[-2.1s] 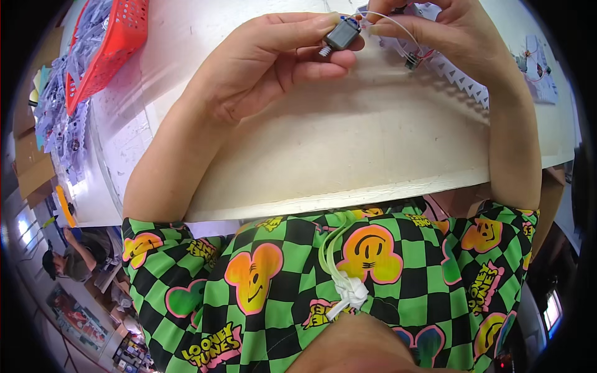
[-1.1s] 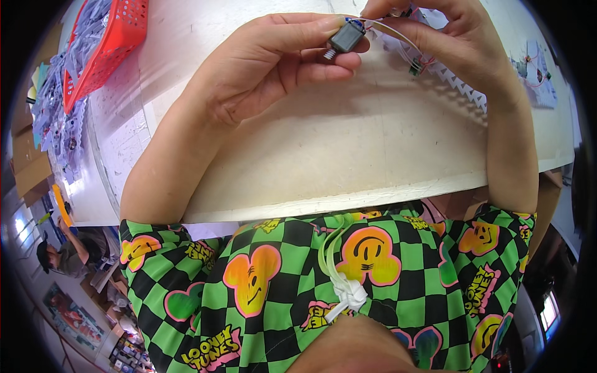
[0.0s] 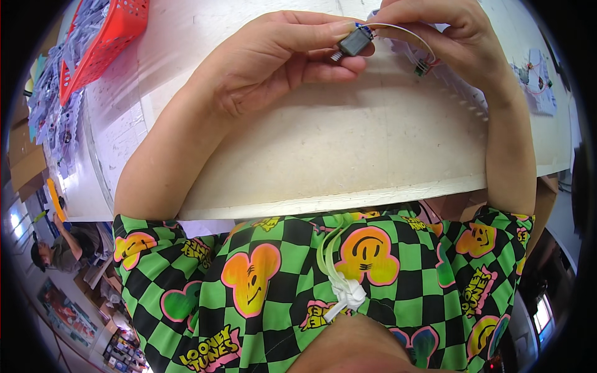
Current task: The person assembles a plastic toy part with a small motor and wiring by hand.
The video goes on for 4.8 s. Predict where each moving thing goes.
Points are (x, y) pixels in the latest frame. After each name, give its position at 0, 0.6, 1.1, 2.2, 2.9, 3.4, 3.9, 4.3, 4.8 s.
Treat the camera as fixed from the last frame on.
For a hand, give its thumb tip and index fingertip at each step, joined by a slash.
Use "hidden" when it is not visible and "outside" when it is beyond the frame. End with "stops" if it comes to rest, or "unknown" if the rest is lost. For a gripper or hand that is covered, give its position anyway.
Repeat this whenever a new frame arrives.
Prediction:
small grey motor with blue cap and wires: (354, 41) (359, 37) (359, 42) (321, 57) (359, 8) (359, 32) (345, 38) (339, 40) (345, 48)
small lavender gearbox housing: hidden hidden hidden hidden (270, 14) (318, 47) (322, 49) (320, 50) (327, 57)
left hand: (335, 26)/(353, 31) (343, 20)/(363, 36) (343, 20)/(367, 33) outside (242, 7)/(247, 6) (307, 73)/(310, 34) (323, 72)/(318, 33) (318, 69)/(314, 35) (320, 73)/(342, 37)
right hand: (389, 37)/(376, 24) (382, 44)/(388, 23) (386, 40)/(384, 38) (333, 68)/(337, 56) (370, 22)/(369, 6) (371, 43)/(375, 32) (361, 47)/(356, 28) (352, 48)/(351, 29) (383, 58)/(362, 40)

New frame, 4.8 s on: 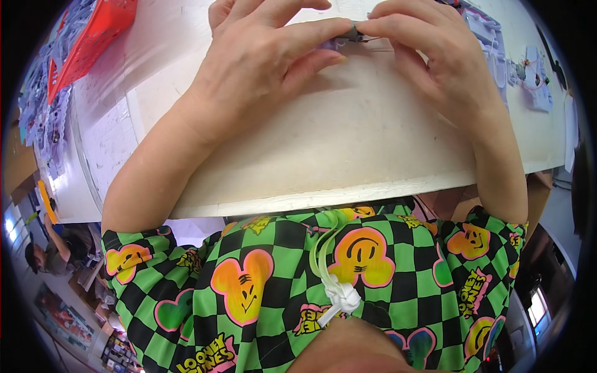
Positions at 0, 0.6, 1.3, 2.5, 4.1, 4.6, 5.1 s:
small grey motor with blue cap and wires: (350, 35) (346, 31) (338, 17) (348, 15) (334, 86) stops
small lavender gearbox housing: (329, 44) (330, 43) (314, 23) (325, 25) (315, 95) stops
left hand: (322, 62)/(346, 23) (323, 63)/(343, 28) (320, 45)/(329, 6) (330, 46)/(338, 9) unknown
right hand: (392, 46)/(369, 26) (403, 42)/(377, 31) (407, 31)/(390, 25) (375, 25)/(383, 10) (342, 165)/(320, 156) (437, 120)/(430, 85) (488, 21)/outside

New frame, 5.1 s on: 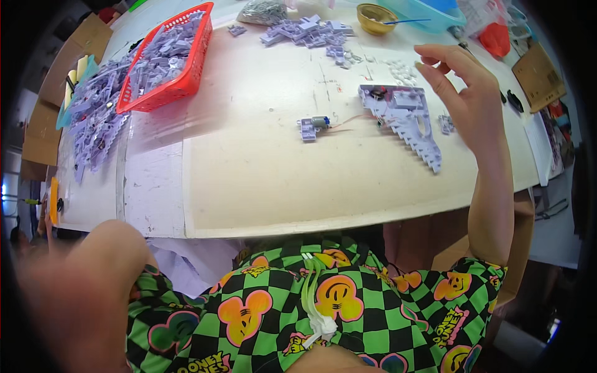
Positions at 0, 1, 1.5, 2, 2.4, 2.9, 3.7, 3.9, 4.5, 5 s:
small grey motor with blue cap and wires: (320, 122) (320, 122) (320, 122) (320, 122) (320, 122) (323, 118) (327, 111) (328, 109) (331, 131) (331, 131)
small lavender gearbox housing: (308, 130) (308, 130) (308, 130) (308, 130) (308, 130) (306, 108) (314, 115) (318, 116) (322, 141) (322, 141)
tiny gear with metal axle: hidden (375, 78) (377, 76) (343, 75) (307, 64) (319, 101) (325, 110) hidden hidden hidden
right hand: (422, 69)/(419, 50) (383, 76)/(388, 76) (386, 77)/(389, 75) (351, 82)/(350, 80) (309, 70)/(313, 67) (328, 95)/(326, 89) (337, 108)/(330, 103) (352, 106)/(332, 102) (428, 47)/(423, 38) (385, 77)/(383, 70)

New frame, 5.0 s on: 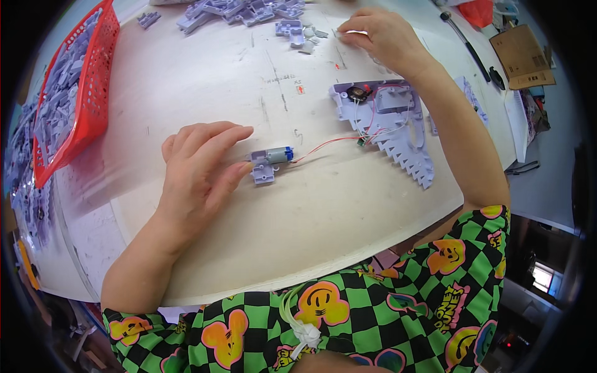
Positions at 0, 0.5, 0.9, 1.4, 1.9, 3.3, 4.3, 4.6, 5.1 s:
small grey motor with blue cap and wires: (279, 155) (279, 155) (279, 155) (279, 155) (317, 102) (318, 106) (318, 111) (314, 105) (294, 126)
small lavender gearbox housing: (262, 166) (262, 166) (262, 166) (262, 166) (294, 113) (293, 118) (292, 121) (300, 116) (278, 137)
small white plastic gear: (337, 34) (336, 36) (293, 73) (299, 81) (306, 108) (300, 111) (298, 118) (303, 114) (278, 136)
left hand: (241, 165)/(244, 132) (259, 123)/(263, 91) (281, 84)/(286, 78) (285, 80)/(296, 87) (291, 134)/(288, 90) (299, 137)/(291, 103) (301, 137)/(291, 107) (305, 139)/(297, 103) (273, 162)/(268, 126)
right hand: (350, 42)/(348, 33) (346, 41)/(338, 40) (304, 75)/(301, 77) (309, 87)/(300, 66) (323, 110)/(310, 95) (318, 108)/(305, 101) (320, 116)/(307, 103) (339, 108)/(319, 98) outside

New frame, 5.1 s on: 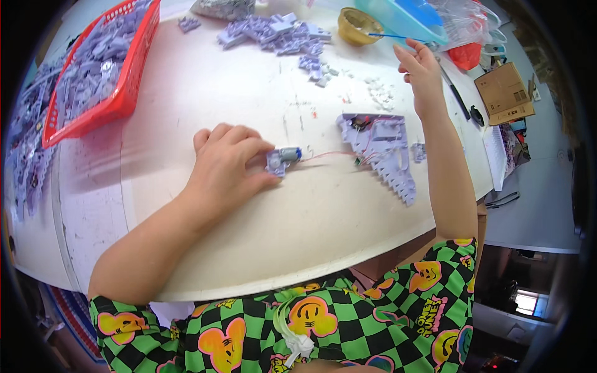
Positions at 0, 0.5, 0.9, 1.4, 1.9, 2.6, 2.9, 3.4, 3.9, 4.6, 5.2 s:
small grey motor with blue cap and wires: (290, 154) (281, 170) (282, 171) (307, 132) (310, 130) (306, 131) (308, 129) stops
small lavender gearbox housing: (275, 162) (265, 178) (265, 180) (290, 139) (292, 135) (288, 138) (290, 137) (293, 134) (290, 134) (290, 136) (295, 136)
small white plastic gear: (276, 161) (266, 178) (266, 180) (289, 138) (291, 135) (288, 137) (289, 137) (294, 134) hidden hidden (295, 135)
blue-handled paintbrush: (394, 36) (394, 9) (413, 22) (385, 107) (348, 121) (353, 119) (351, 126) (360, 122) (343, 130) (321, 155) (350, 137)
left hand: (269, 184)/(268, 151) (258, 203)/(256, 167) (258, 199)/(256, 169) (278, 155)/(280, 127) (287, 149)/(281, 124) (292, 156)/(283, 130) (291, 153)/(283, 128) stops
right hand: (395, 47)/(399, 39) (397, 5)/(396, 7) (431, 16)/(424, 18) (439, 99)/(418, 85) (374, 117)/(367, 102) (388, 114)/(376, 102) (388, 121)/(375, 109) (396, 114)/(384, 105) (380, 123)/(366, 113) (361, 162)/(357, 151) (388, 140)/(379, 129)

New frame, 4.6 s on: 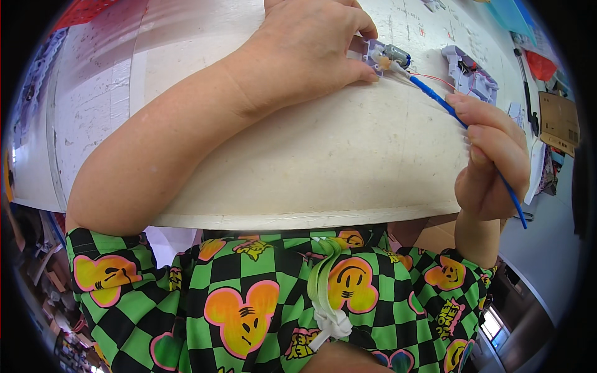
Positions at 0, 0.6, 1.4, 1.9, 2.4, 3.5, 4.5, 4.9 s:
small grey motor with blue cap and wires: (396, 56) (398, 57) hidden hidden (401, 54) (351, 84) (361, 92) (361, 92)
small lavender gearbox housing: (375, 57) (380, 59) hidden hidden (380, 55) (332, 88) (337, 97) (337, 97)
small white plastic gear: hidden (380, 58) hidden hidden hidden (331, 87) (336, 93) (336, 93)
blue-handled paintbrush: (455, 114) (486, 108) (465, 109) (483, 98) (472, 120) (490, 6) (516, 25) (516, 25)
right hand: (476, 140)/(473, 123) (511, 132)/(502, 110) (479, 122)/(476, 107) (504, 114)/(500, 98) (478, 127)/(487, 119) (501, 7)/(495, 13) (399, 110)/(405, 109) (412, 94)/(418, 93)

